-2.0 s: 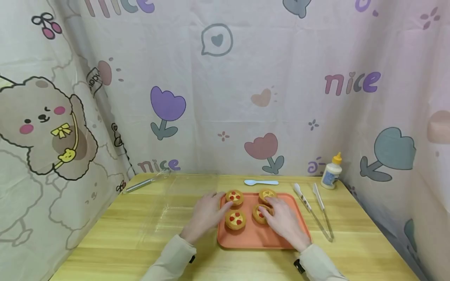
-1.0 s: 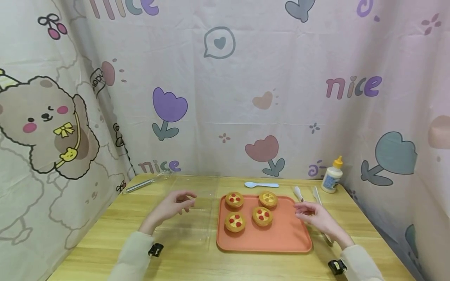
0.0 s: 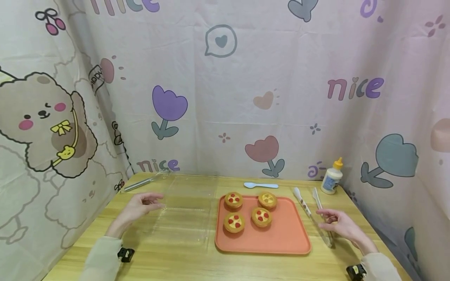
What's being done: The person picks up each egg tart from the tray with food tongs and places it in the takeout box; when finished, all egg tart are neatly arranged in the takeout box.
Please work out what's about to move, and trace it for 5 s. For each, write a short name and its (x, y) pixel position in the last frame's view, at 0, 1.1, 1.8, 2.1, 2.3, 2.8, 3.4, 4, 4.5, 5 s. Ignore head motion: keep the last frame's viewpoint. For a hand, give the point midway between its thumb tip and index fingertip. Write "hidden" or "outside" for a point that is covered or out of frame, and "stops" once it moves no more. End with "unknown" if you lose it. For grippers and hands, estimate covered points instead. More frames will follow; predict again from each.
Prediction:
white food tongs: (314, 212) (314, 212) (313, 204) (310, 205) (308, 204) (298, 207) (293, 208) (291, 212) (292, 214) (291, 217)
left hand: (156, 204) (147, 210) stops
right hand: (316, 222) (316, 227) (315, 217) (312, 215) (311, 214) (307, 215) (303, 217) (301, 220) (301, 223) (301, 224)

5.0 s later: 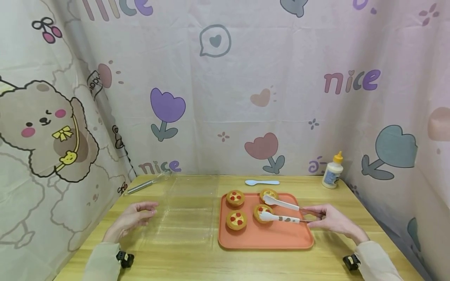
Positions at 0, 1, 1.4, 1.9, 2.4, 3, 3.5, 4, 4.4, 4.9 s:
white food tongs: (291, 212) (288, 216) (288, 215) (284, 212) (273, 209) (258, 204) (243, 202) (235, 204) (226, 204) (217, 203)
egg tart with red topping: (264, 214) (264, 214) (264, 212) (259, 208) (247, 205) (233, 200) (217, 197) (210, 199) (201, 200) (193, 200)
right hand: (302, 219) (299, 221) (299, 220) (295, 218) (282, 215) (266, 210) (250, 208) (241, 209) (231, 209) (222, 209)

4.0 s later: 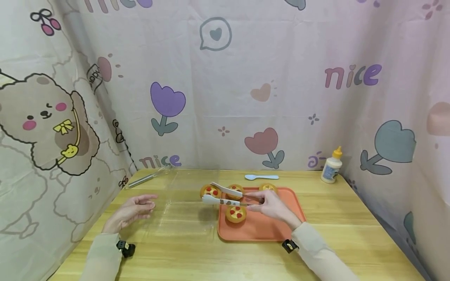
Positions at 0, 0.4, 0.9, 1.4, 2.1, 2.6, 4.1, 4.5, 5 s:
white food tongs: (235, 198) (225, 198) (217, 197) (208, 196) (200, 201) stops
egg tart with red topping: (210, 193) (201, 194) (194, 194) (185, 196) (178, 201) (176, 203) (176, 205) stops
right hand: (241, 203) (231, 203) (222, 203) (213, 201) (204, 204) stops

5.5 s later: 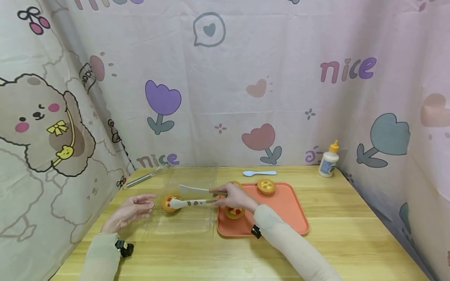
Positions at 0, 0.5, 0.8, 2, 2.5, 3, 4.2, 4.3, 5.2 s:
white food tongs: (202, 197) (214, 194) (225, 192) (252, 194) (257, 201) (259, 205) (254, 199) (253, 199) (247, 194)
egg tart with red topping: (235, 212) (235, 212) (235, 212) (235, 212) (235, 212) (235, 212) (230, 200) (230, 200) (221, 192)
right hand: (206, 199) (220, 198) (232, 197) (259, 198) (266, 203) (267, 208) (262, 203) (261, 202) (255, 199)

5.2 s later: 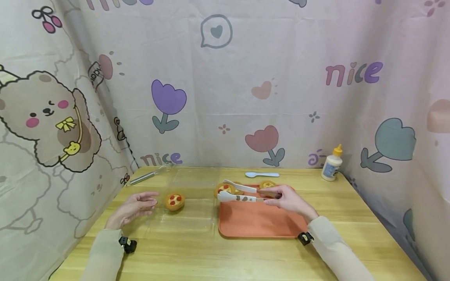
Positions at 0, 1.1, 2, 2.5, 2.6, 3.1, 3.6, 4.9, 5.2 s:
white food tongs: (250, 194) (234, 200) (219, 204) (211, 206) (209, 205) (205, 205) stops
egg tart with red topping: (224, 191) (208, 198) (196, 204) (187, 207) (185, 208) (181, 207) (180, 211) (177, 215) (175, 216)
right hand: (257, 199) (242, 204) (225, 207) (217, 209) (216, 208) (211, 208) stops

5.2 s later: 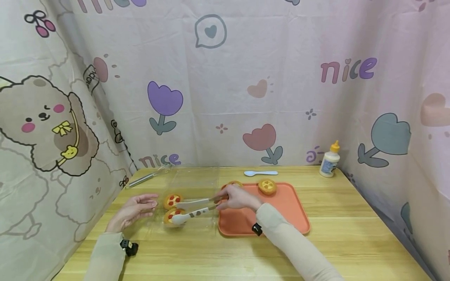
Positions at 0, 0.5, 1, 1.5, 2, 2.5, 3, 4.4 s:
white food tongs: (202, 207) (202, 205) (211, 203) (227, 197) (244, 193) (257, 191) (268, 192) (287, 187)
right hand: (208, 207) (208, 206) (218, 205) (234, 200) (252, 197) (265, 195) (277, 196) (298, 192)

